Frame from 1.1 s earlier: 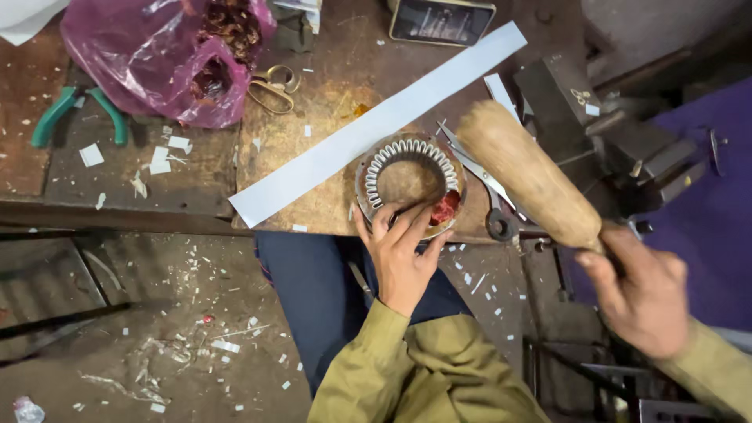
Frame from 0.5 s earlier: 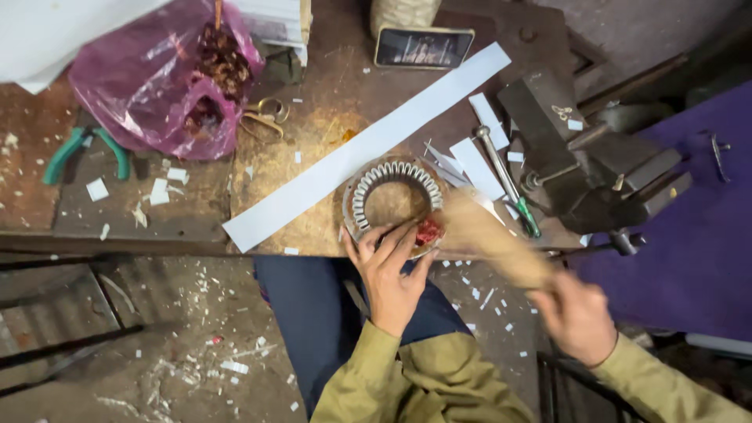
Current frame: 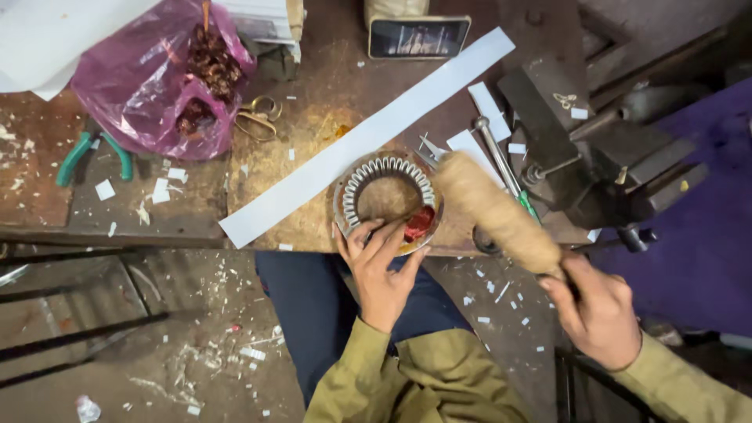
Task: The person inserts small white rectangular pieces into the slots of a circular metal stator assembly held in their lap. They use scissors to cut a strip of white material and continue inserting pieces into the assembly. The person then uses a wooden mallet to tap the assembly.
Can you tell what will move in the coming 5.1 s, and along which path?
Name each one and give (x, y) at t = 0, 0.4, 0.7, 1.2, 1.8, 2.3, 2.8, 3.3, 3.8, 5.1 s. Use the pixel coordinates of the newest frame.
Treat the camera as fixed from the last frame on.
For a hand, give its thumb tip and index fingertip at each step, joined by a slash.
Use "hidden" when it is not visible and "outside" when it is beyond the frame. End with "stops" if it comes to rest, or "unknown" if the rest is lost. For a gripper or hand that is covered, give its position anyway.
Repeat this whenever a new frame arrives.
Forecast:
wooden mallet: (502, 217) (453, 234) (447, 253) (460, 239) (491, 163) (460, 161) (463, 154) stops
circular metal stator with copper coil: (387, 203) (385, 207) (390, 201) (380, 212) (389, 212) (394, 214) (379, 219) (394, 224) (374, 207) (371, 200)
left hand: (425, 253)/(407, 230) (423, 253)/(406, 233) (422, 252)/(405, 237) (422, 254)/(403, 231) (425, 237)/(407, 237) (430, 250)/(407, 238) (431, 257)/(405, 240) (385, 258)/(374, 226) (244, 301)/(265, 252) (418, 240)/(385, 219)
right hand: (537, 277)/(547, 257) (516, 289)/(526, 263) (516, 304)/(524, 279) (523, 281)/(534, 264) (501, 218)/(510, 207) (479, 200)/(494, 186) (447, 267)/(450, 243) (400, 290)/(415, 240) (378, 263)/(391, 208) (588, 232)/(598, 202)

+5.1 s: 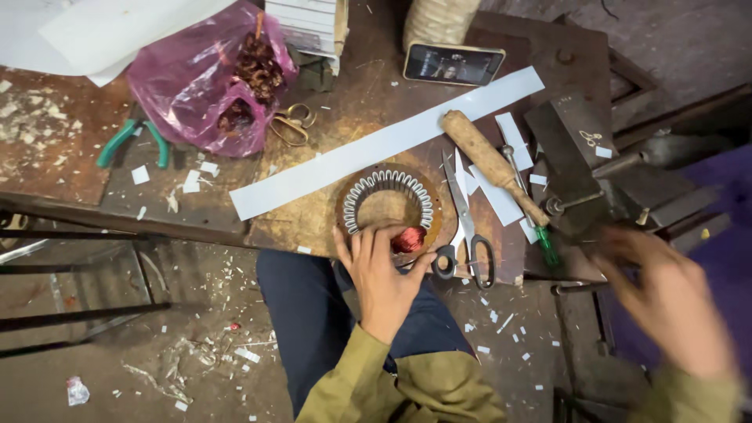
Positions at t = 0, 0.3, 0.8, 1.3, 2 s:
wooden mallet: (490, 163) (488, 154) (465, 193) (434, 247) (432, 205)
left hand: (431, 254)/(400, 231) (436, 246)/(408, 235) (425, 256)/(407, 231) (436, 255)/(419, 233) (441, 255)/(426, 233)
right hand: (599, 262)/(611, 233) (513, 203)/(529, 189) (684, 278)/(683, 262) (573, 274)/(564, 224) (598, 231)/(581, 184)

